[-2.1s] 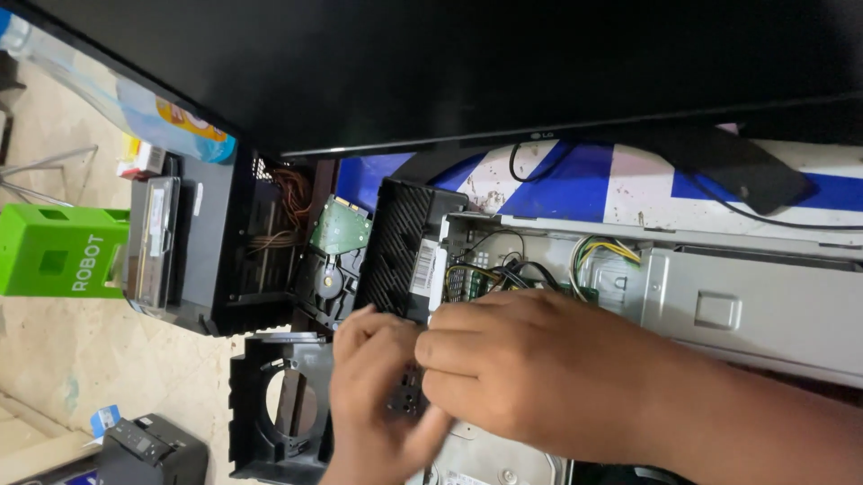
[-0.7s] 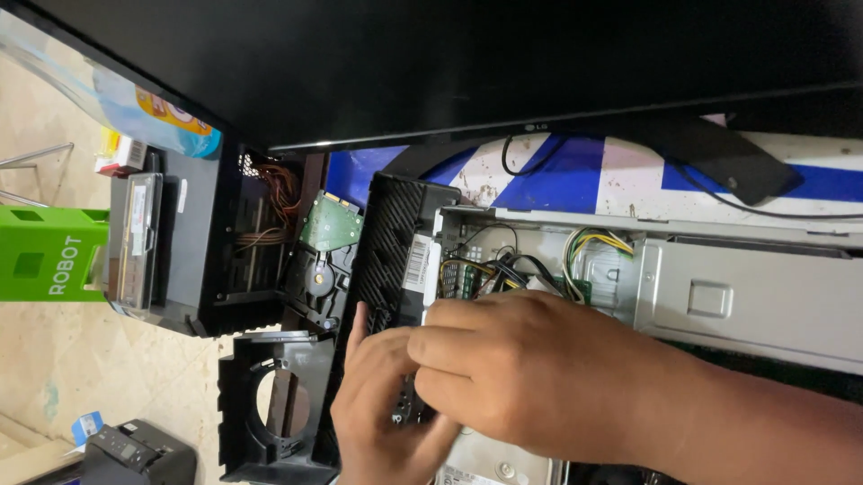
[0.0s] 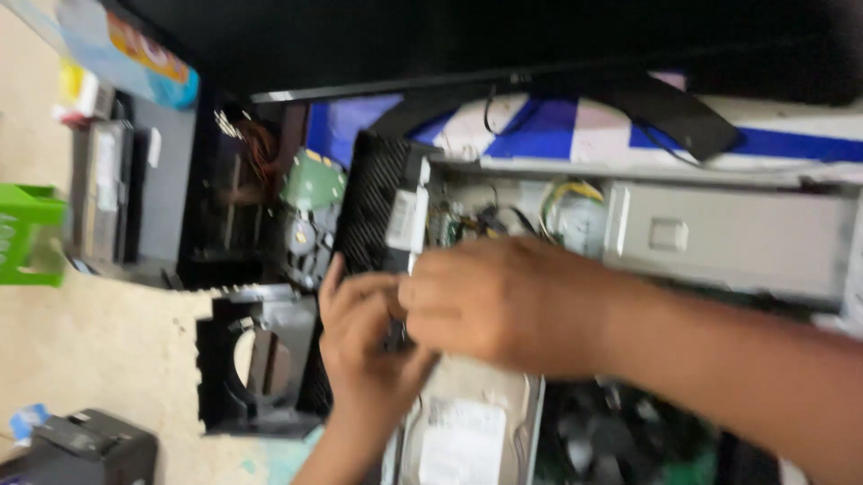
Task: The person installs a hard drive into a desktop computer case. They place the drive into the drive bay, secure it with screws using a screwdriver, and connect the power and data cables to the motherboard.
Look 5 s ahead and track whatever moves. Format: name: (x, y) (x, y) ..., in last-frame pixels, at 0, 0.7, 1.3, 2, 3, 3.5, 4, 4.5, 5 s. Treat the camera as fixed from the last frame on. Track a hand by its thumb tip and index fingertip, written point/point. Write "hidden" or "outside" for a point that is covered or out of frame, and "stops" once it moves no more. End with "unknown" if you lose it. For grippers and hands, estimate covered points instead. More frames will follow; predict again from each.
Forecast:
red and black screwdriver: hidden (426, 313) (429, 303) (429, 315) (436, 300) (439, 293) (437, 298) (434, 300) (431, 302)
left hand: (441, 315)/(405, 324) (461, 324)/(440, 290) outside/(394, 387) outside/(394, 395) outside/(398, 403) outside/(389, 401) outside/(389, 401) outside/(391, 399) outside/(394, 400)
right hand: (425, 305)/(457, 329) (444, 320)/(440, 308) (446, 309)/(457, 289) (433, 316)/(449, 289) (450, 312)/(452, 273) (442, 294)/(457, 266) (436, 299)/(462, 281) (438, 311)/(429, 299) (431, 300)/(458, 286)

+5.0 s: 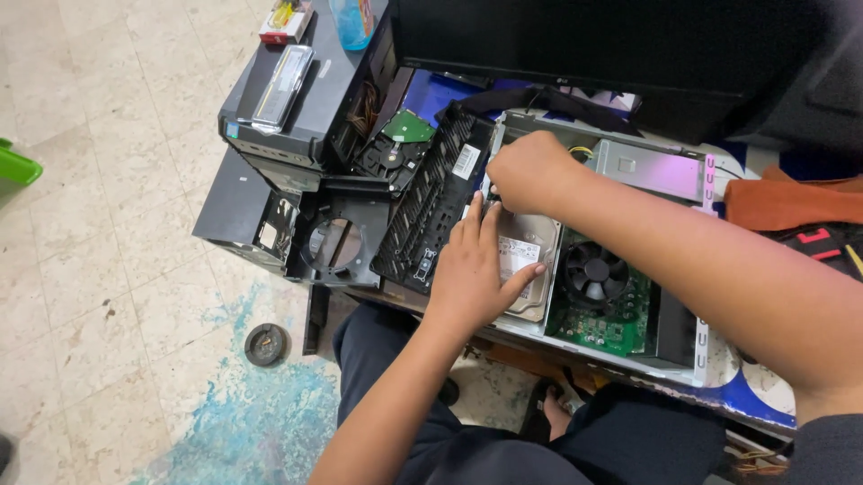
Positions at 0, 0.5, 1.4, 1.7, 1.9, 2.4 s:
red and black screwdriver: (495, 193) (499, 205) (509, 239) (526, 254) (517, 259) (547, 250)
left hand: (544, 263)/(494, 205) (545, 265)/(495, 206) (527, 251)/(519, 220) (526, 279)/(507, 288) (519, 287)/(494, 295) (548, 283)/(521, 266)
right hand: (497, 189)/(514, 184) (506, 190)/(510, 177) (515, 218)/(515, 202) (679, 59)/(686, 71) (697, 131)/(711, 124) (539, 203)/(533, 187)

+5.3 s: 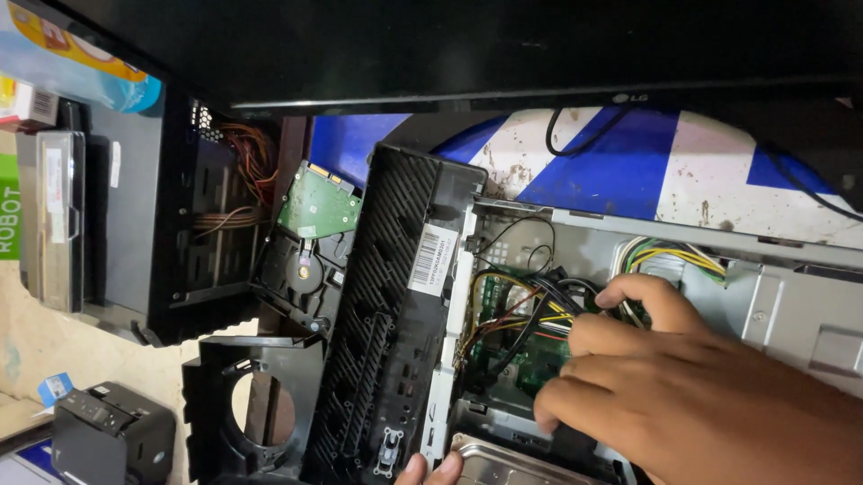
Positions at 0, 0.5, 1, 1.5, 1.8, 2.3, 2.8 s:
drive power cable with black connector: (572, 442) (573, 442) (577, 437) (589, 436) stops
right hand: outside/(572, 450) outside/(581, 444) (601, 407)/(585, 429) (605, 401)/(596, 410) (607, 397)/(592, 407) (603, 411)/(597, 421) (581, 330)/(547, 336)

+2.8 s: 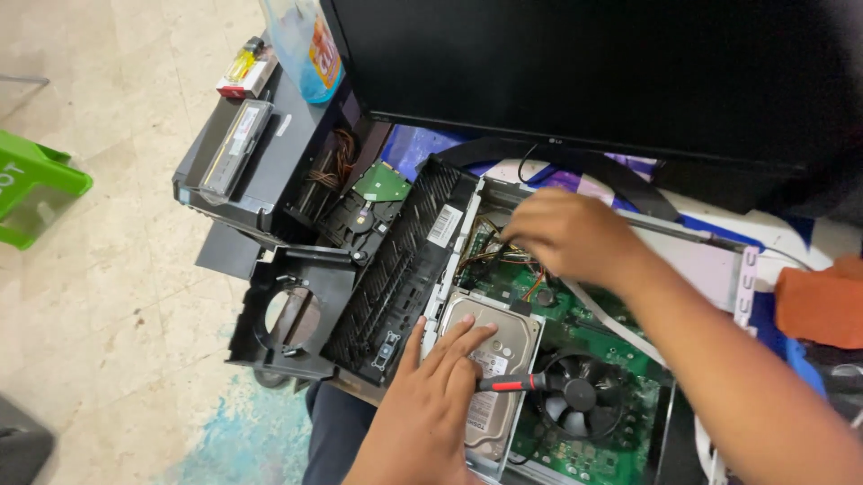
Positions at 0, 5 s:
left hand: (517, 478)/(476, 398) (485, 392)/(485, 377)

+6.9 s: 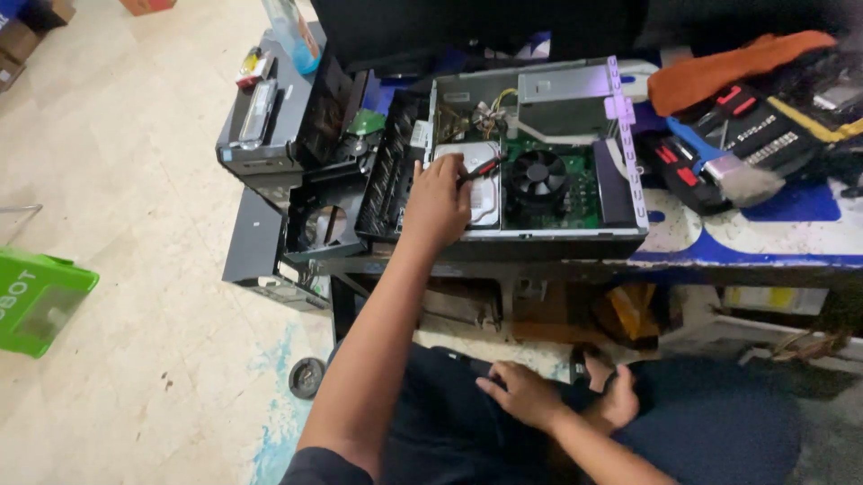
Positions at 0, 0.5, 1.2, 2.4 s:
right hand: (479, 385)/(488, 383) (566, 372)/(553, 364) (757, 411)/(778, 450) (519, 386)/(560, 398)

